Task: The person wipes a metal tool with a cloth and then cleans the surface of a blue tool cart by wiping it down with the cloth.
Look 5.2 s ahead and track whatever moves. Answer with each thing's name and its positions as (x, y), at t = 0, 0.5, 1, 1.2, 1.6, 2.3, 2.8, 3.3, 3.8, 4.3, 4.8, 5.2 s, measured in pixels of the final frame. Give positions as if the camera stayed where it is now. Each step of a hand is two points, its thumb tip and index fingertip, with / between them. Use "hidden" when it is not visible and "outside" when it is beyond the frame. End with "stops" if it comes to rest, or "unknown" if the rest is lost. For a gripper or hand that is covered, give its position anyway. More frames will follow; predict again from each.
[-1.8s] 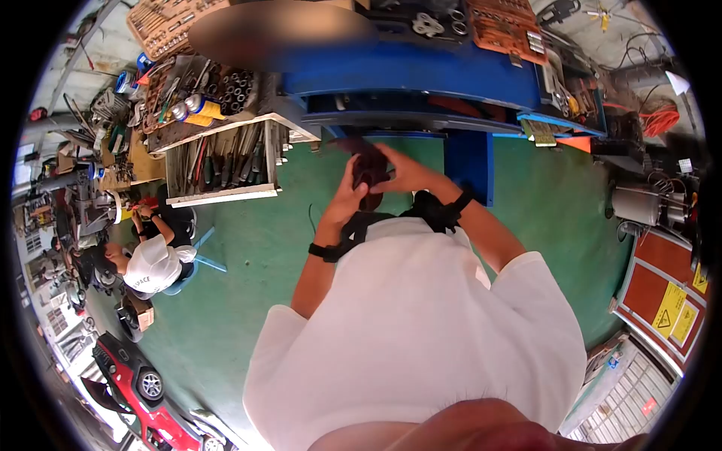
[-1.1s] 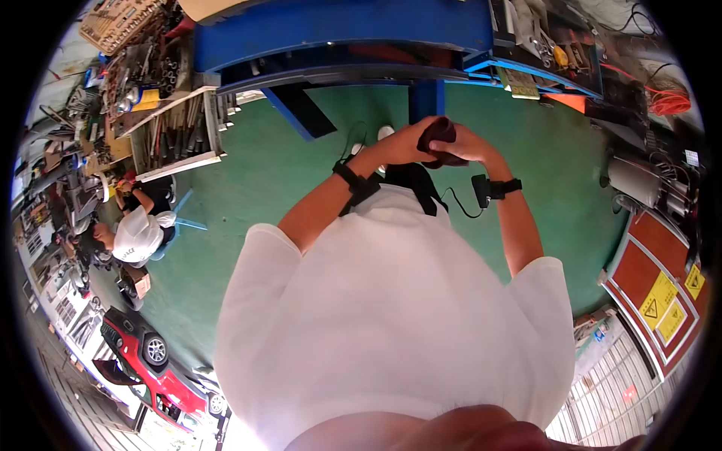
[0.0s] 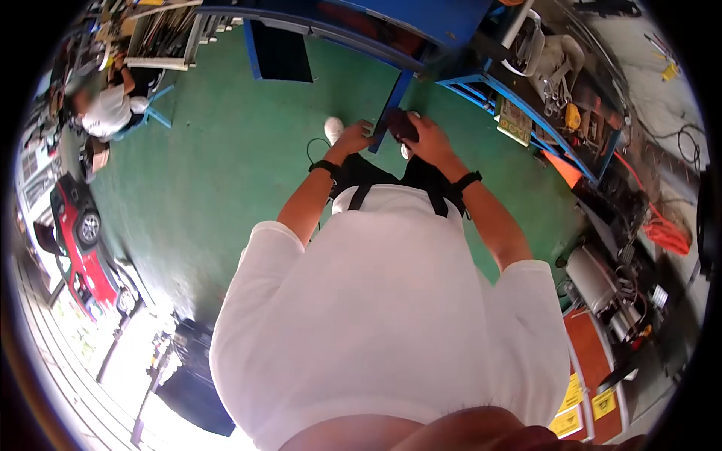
dark maroon cloth: (402, 125) (398, 107) (391, 132) (402, 104) (391, 146) (445, 160) (522, 170) (558, 163) (555, 109) (524, 41) outside outside
blue tool cart door: (390, 109) (386, 117) (384, 122) (384, 120) (393, 111) (401, 107) (403, 100) (398, 97) stops
left hand: (374, 141)/(370, 127) (374, 144)/(369, 136) (370, 148)/(369, 144) (370, 149)/(367, 147) (384, 157)/(374, 150) (401, 162)/(389, 156) (425, 162)/(395, 147) (550, 176)/(546, 149) (546, 144)/(563, 117) (534, 65)/(548, 34) (518, 53)/(524, 15) (522, 50)/(532, 15)
right hand: (404, 138)/(409, 114) (402, 115)/(392, 94) (399, 139)/(386, 116) (407, 111)/(394, 91) (402, 156)/(387, 133) (447, 164)/(438, 146) (521, 174)/(523, 151) (565, 190)/(569, 157) (565, 110)/(558, 91) (535, 32)/(525, 31) outside outside

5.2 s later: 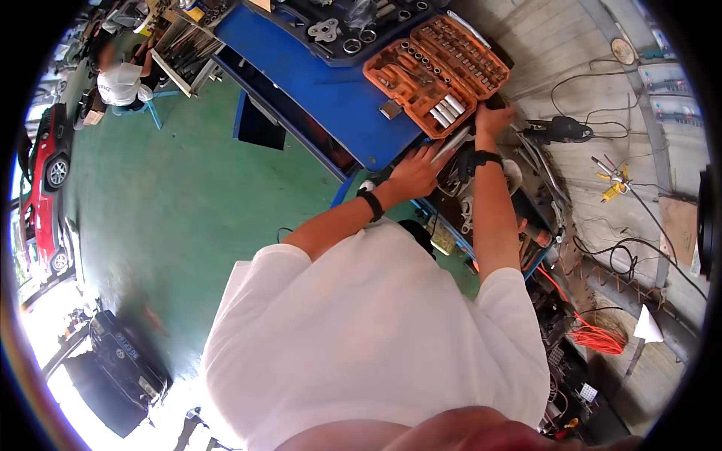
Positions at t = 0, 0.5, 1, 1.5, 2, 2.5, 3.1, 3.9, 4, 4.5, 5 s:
dark maroon cloth: (494, 104) (460, 148) (476, 125) (463, 132) (452, 135) (402, 194) (337, 118) (397, 134) (408, 128) (410, 129) (373, 147)
left hand: (434, 179)/(453, 149) (431, 183)/(447, 167) (422, 201)/(443, 179) (400, 184)/(407, 159) (396, 179)/(403, 147) (404, 226)/(408, 155) (336, 131)/(326, 110) (392, 145)/(400, 123) (401, 139)/(409, 117) (393, 142)/(406, 129) (364, 165)/(374, 150)
right hand: (481, 96)/(509, 103) (446, 140)/(457, 143) (449, 125)/(483, 127) (439, 143)/(469, 132) (435, 137)/(447, 134) (404, 176)/(409, 157) (457, 145)/(454, 139) (461, 123)/(454, 125) (462, 124)/(455, 126) (470, 126)/(455, 123) (464, 129)/(451, 125)

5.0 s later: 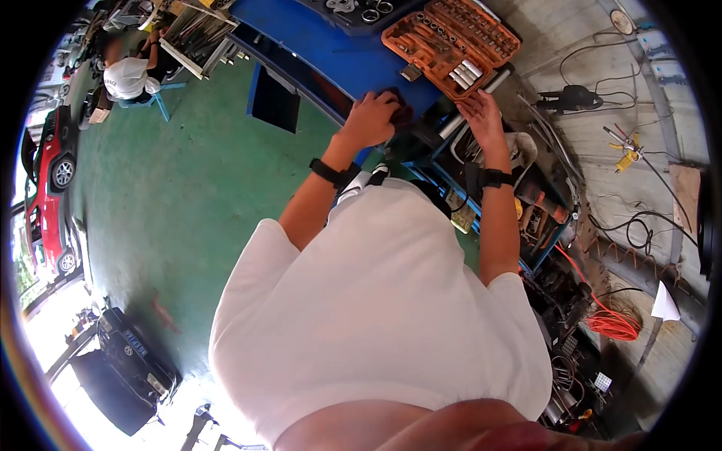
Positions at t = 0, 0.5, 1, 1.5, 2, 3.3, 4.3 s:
dark maroon cloth: (396, 107) (380, 125) (468, 130) (473, 106) (500, 77) (417, 196) (352, 171)
blue tool cart door: (361, 159) (361, 159) (361, 159) hidden hidden (354, 172) (341, 188)
left hand: (387, 124)/(396, 111) (375, 123)/(381, 117) (464, 163)/(475, 131) (401, 136)/(398, 123) (412, 130)/(407, 128) (351, 206)/(345, 198) (329, 218)/(338, 204)
right hand: (483, 90)/(469, 90) (552, 137)/(507, 115) (473, 139)/(484, 116) (459, 118)/(461, 104) (489, 82)/(491, 70) (418, 195)/(413, 175) (358, 172)/(355, 156)

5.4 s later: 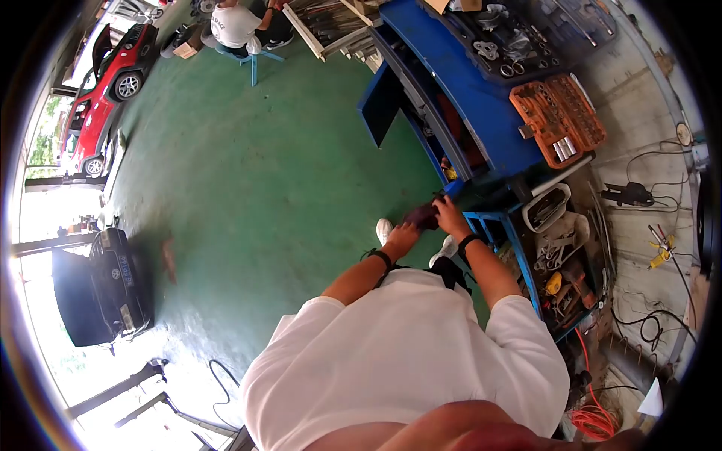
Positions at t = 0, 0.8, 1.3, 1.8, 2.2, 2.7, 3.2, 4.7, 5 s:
dark maroon cloth: (423, 215) (423, 176) (445, 123) (435, 102) (492, 124) (490, 126) (490, 130) (434, 54) (424, 51)
left hand: (414, 234)/(415, 230) (426, 182)/(419, 158) (448, 139)/(441, 123) (434, 114)/(423, 96) (485, 134)/(485, 112) (488, 150)/(491, 125) (484, 151)/(498, 128) (429, 69)/(440, 55) (410, 47)/(418, 34)
right hand: (435, 216)/(435, 205) (439, 178)/(443, 152) (500, 175)/(503, 169) (507, 174)/(516, 175) (504, 182)/(511, 180) (508, 175)/(511, 173) (505, 166)/(504, 168) (503, 166)/(509, 155) (502, 164)/(507, 159)

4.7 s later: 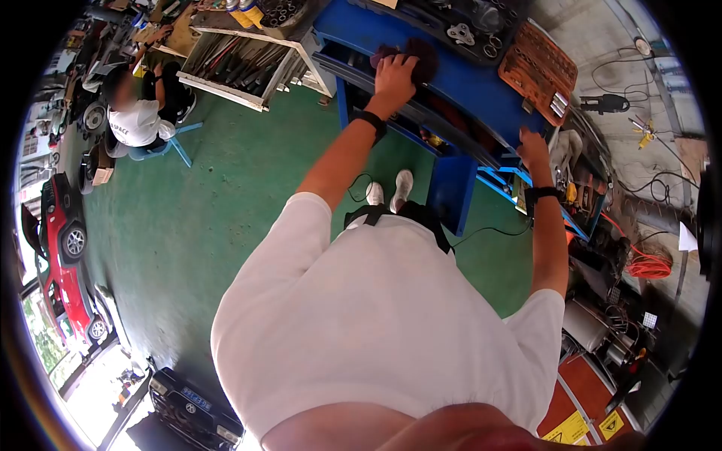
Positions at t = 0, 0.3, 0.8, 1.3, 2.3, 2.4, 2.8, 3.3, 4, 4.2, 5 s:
dark maroon cloth: (411, 60) (391, 57) (365, 34) (379, 27) (407, 57) (397, 56) (419, 65) (428, 92) (420, 54) (418, 55) (436, 58)
left hand: (413, 79)/(418, 59) (374, 59)/(375, 40) (381, 34)/(355, 19) (382, 35)/(372, 17) (416, 57)/(410, 44) (409, 55)/(406, 44) (421, 72)/(412, 58) (423, 84)/(422, 68) (425, 66)/(423, 41) (421, 74)/(422, 45) (442, 73)/(435, 49)
right hand: (522, 148)/(524, 135) (522, 148)/(525, 141) (524, 147)/(530, 146) (519, 142)/(527, 140) (522, 132)/(527, 133) (522, 132)/(526, 135) (482, 113)/(484, 108) (439, 104)/(434, 73) (480, 92)/(477, 81) (477, 89)/(473, 81) (471, 83)/(470, 79)

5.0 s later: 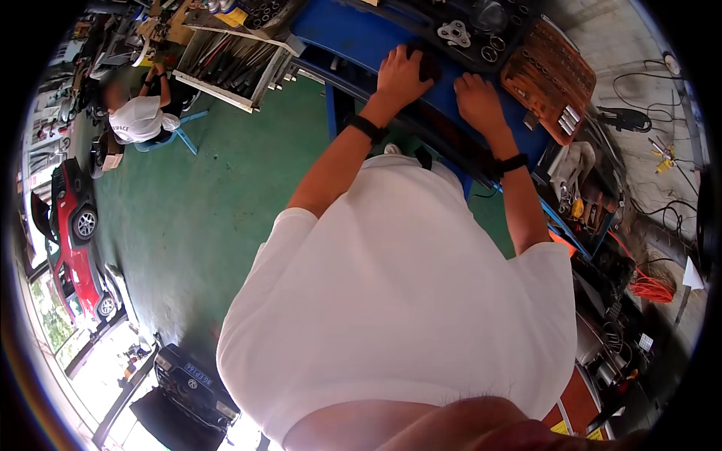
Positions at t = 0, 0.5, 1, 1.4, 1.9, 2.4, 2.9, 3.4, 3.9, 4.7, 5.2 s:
dark maroon cloth: (422, 63) (433, 84) (490, 105) (445, 85) (461, 90) (496, 98) (403, 79) (400, 74) (410, 91) (448, 121) (484, 114)
left hand: (429, 81)/(422, 53) (433, 98)/(434, 70) (490, 117)/(493, 89) (446, 99)/(438, 71) (469, 106)/(451, 86) (492, 113)/(486, 94) (403, 93)/(394, 71) (403, 86)/(388, 66) (410, 107)/(400, 81) (449, 130)/(443, 130) (337, 108)/(326, 120)
right hand: (463, 93)/(462, 88) (467, 119)/(463, 109) (485, 141)/(481, 126) (491, 132)/(488, 119) (477, 166)/(473, 155) (486, 178)/(484, 167) (457, 133)/(451, 126) (481, 114)/(473, 105) (493, 90)/(488, 80) (426, 134)/(455, 101) (476, 118)/(494, 108)

